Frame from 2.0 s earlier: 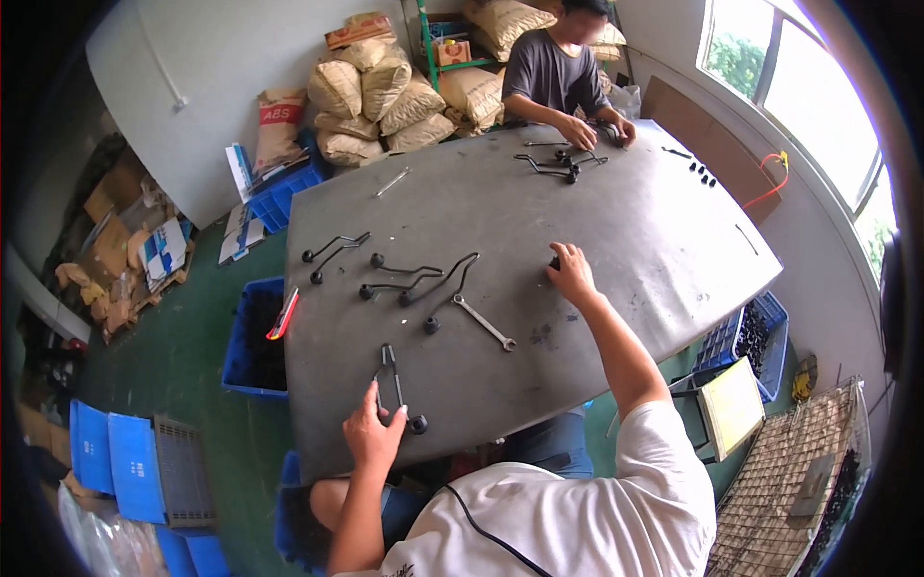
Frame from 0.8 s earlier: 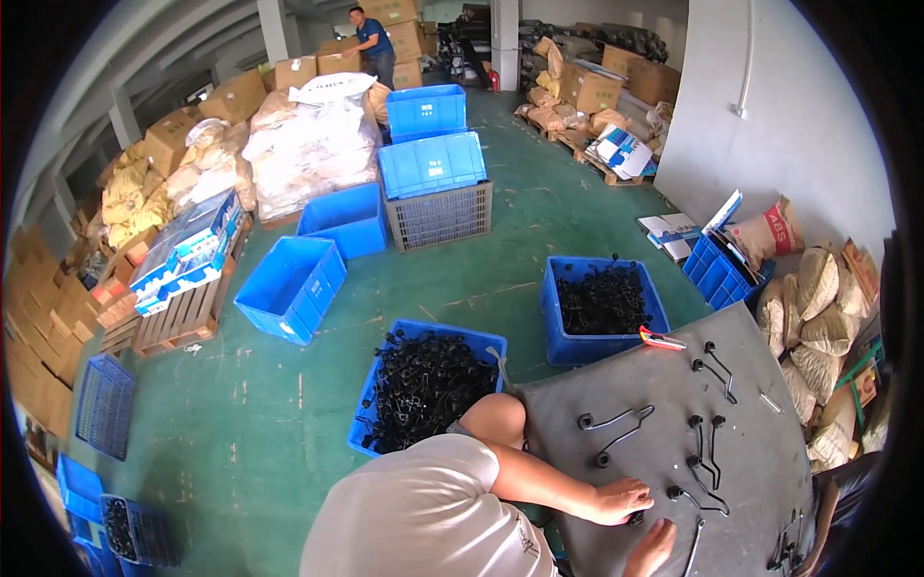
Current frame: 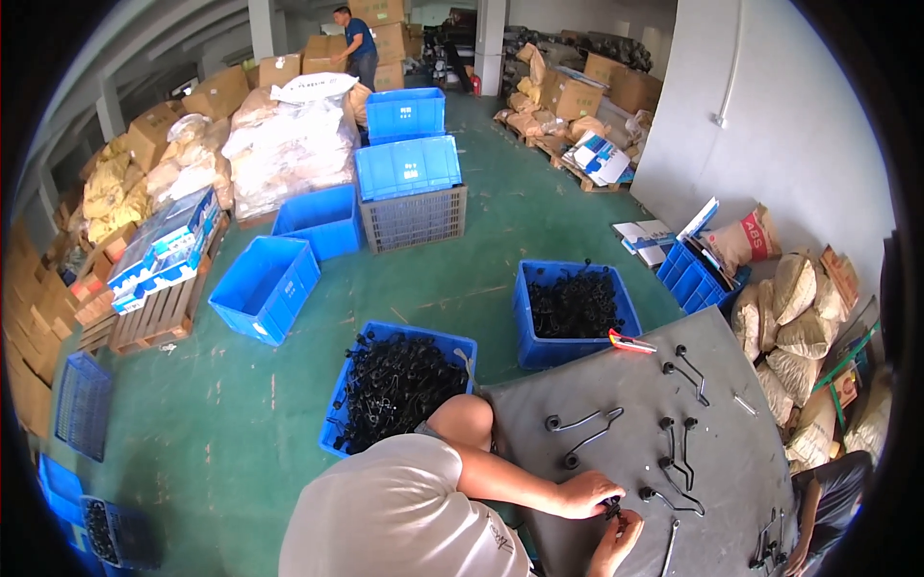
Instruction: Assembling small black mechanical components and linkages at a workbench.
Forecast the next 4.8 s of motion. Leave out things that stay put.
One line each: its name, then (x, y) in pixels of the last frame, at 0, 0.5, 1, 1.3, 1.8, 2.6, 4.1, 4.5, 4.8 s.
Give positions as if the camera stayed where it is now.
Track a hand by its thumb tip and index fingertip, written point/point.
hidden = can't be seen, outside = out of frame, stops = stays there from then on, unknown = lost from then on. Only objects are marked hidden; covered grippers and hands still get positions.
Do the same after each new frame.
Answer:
left hand: (599, 509)/(620, 494) (600, 507)/(622, 491) (598, 509)/(622, 493) (598, 508)/(622, 494) (609, 502)/(620, 492) (596, 510)/(612, 507) (603, 515)/(619, 502) (601, 530)/(628, 510) (585, 479)/(607, 461)
right hand: (619, 517)/(621, 514) (615, 516)/(620, 511) (614, 519)/(620, 514) (618, 513)/(623, 512) (622, 519)/(627, 518) (642, 570)/(654, 570) (607, 531)/(620, 515) unknown

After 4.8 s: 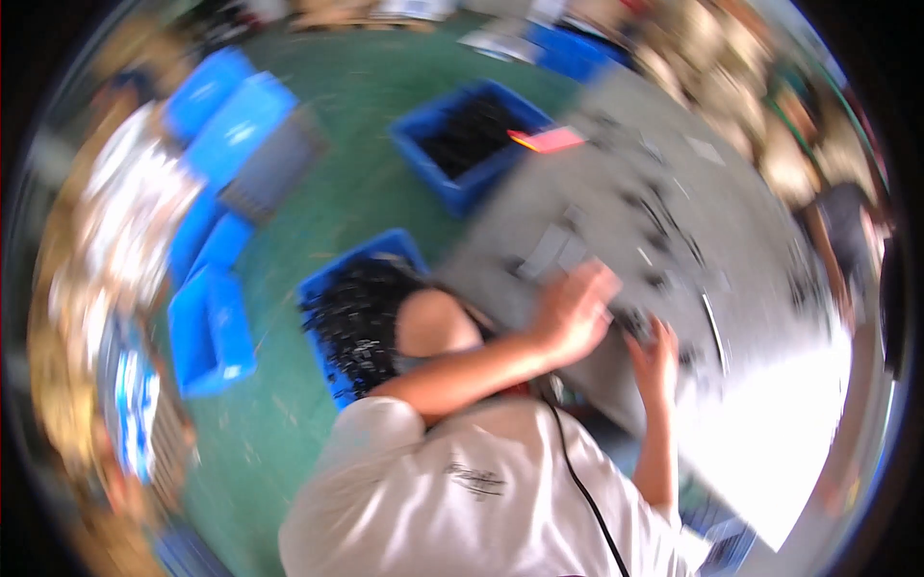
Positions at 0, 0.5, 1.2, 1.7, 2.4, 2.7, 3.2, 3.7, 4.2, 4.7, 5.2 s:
black wire linkage with rollers: (550, 254) (575, 261) (614, 318) (614, 318) (614, 318) (608, 314) (608, 314) (607, 317) (598, 309) (629, 320) (631, 309)
black plastic clamp bracket: (632, 323) (633, 336) (620, 307) (617, 305) (619, 303) (613, 301) (614, 302) (612, 304) (603, 298) (634, 309) (633, 290)
black bolt: hidden (700, 368) (700, 368) (700, 368) (700, 368) (700, 368) (686, 353) (636, 311) hidden hidden hidden
left hand: (602, 314)/(614, 286) (553, 279)/(553, 249) (598, 320)/(609, 290) (603, 306)/(598, 290) (604, 316)/(619, 290) (601, 319)/(622, 292) (604, 317)/(620, 290) (600, 320)/(620, 292) (597, 311)/(615, 282) (628, 325)/(631, 295) (630, 300)/(624, 267)
right hand: (638, 345)/(658, 322) (635, 349)/(647, 325) (633, 320)/(637, 295) (626, 318)/(632, 292) (626, 319)/(632, 297) (654, 348)/(666, 329) (677, 352)/(682, 347) (632, 314)/(632, 308) (618, 296)/(621, 296) (645, 305)/(654, 303) (641, 303)/(635, 298)

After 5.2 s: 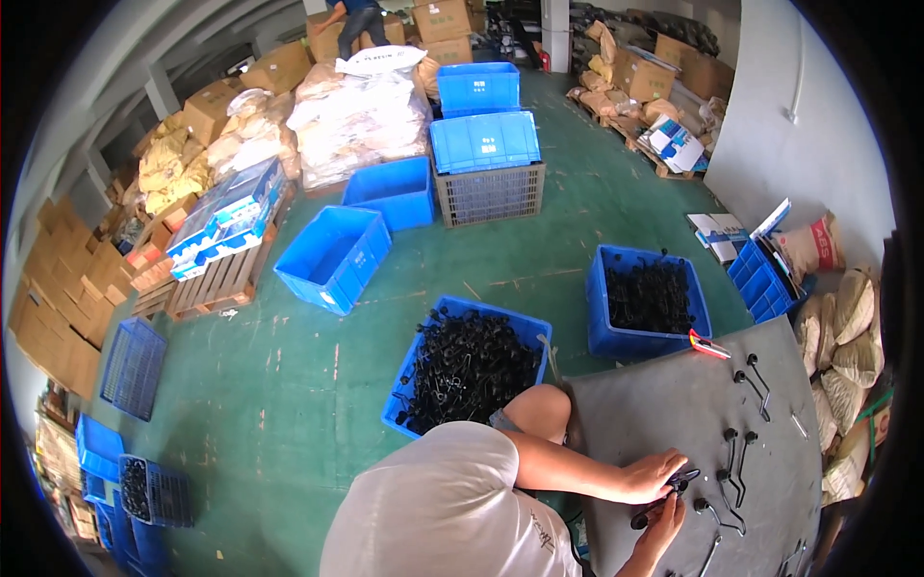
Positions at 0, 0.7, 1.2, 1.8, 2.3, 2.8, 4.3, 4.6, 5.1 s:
black wire linkage with rollers: (664, 496) (657, 496) (658, 478) (654, 485) (651, 492) (649, 500) (657, 505) stops
black bolt: hidden hidden (669, 463) (666, 469) (666, 472) (662, 478) stops
black plastic cap: (670, 574) (670, 574) (670, 574) (657, 566) (658, 554) (673, 500) hidden (674, 506) (671, 504)
left hand: (668, 489)/(682, 461) (664, 480)/(658, 469) (662, 466)/(654, 464) (658, 472)/(651, 468) (659, 478)/(651, 474) (655, 484)/(645, 479) (660, 492)/(654, 481) stops
right hand: (674, 496)/(671, 491) (676, 515)/(679, 509) outside (655, 562)/(652, 566) (647, 554)/(661, 550) (655, 506)/(674, 496) (673, 509)/(670, 516) (685, 506)/(674, 514) (680, 502)/(671, 507)

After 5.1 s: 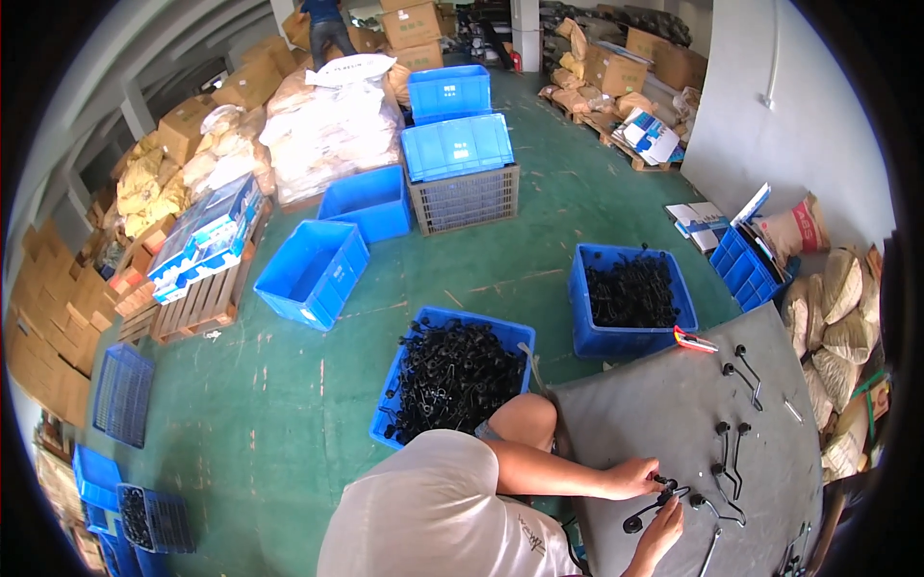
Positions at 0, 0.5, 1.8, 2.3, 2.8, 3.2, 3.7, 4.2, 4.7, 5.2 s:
black wire linkage with rollers: (655, 502) (650, 489) (647, 481) (652, 488) (653, 490) (653, 488) (637, 428) hidden hidden hidden
black plastic clamp bracket: (668, 493) (658, 479) (652, 474) (660, 481) (660, 484) (658, 484) (643, 420) hidden hidden hidden
silver wrench: (710, 552) (710, 552) (676, 545) (650, 540) (634, 536) (653, 531) (705, 553) (682, 572) stops
black bolt: (658, 479) (648, 466) (646, 463) (653, 471) (653, 474) (653, 473) hidden hidden hidden hidden
black plastic cap: (668, 501) (656, 489) (647, 485) (656, 496) (656, 497) (656, 496) (647, 431) hidden hidden hidden
pair of black wire linkages: (725, 475) (725, 475) (725, 475) (725, 475) (725, 475) (725, 475) (725, 475) (732, 476) (727, 473) (756, 543)
left hand: (660, 489)/(652, 478) (650, 475)/(641, 470) (638, 479)/(648, 457) (637, 484)/(653, 464) (640, 486)/(654, 466) (639, 485)/(654, 468) (624, 421)/(630, 400) (437, 369)/(438, 355) (659, 330)/(674, 308) (731, 381)/(724, 373)
right hand: (678, 498)/(669, 504) (660, 494)/(656, 506) (666, 532)/(670, 535) (647, 522)/(658, 519) (633, 525)/(648, 521) (651, 510)/(660, 514) (695, 549)/(687, 558) (724, 512)/(742, 473) (720, 498)/(731, 468) (716, 550)/(730, 549)

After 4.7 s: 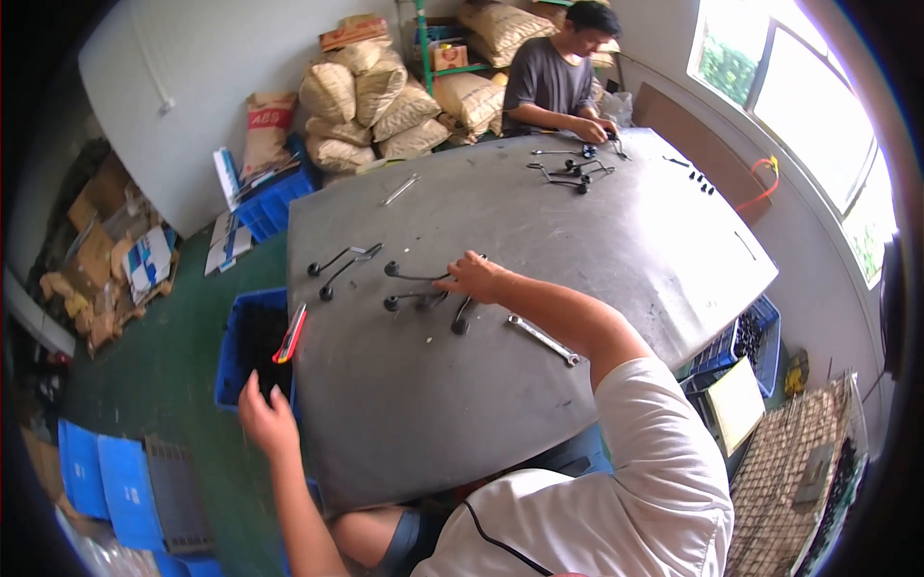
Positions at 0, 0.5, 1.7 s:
pair of black wire linkages: (437, 293) (525, 253) (854, 463)
left hand: (273, 392)/(250, 374) (342, 284)/(334, 291) (566, 297)/(568, 270)
right hand: (467, 291)/(436, 282) (523, 301)/(527, 277) (841, 483)/(848, 485)

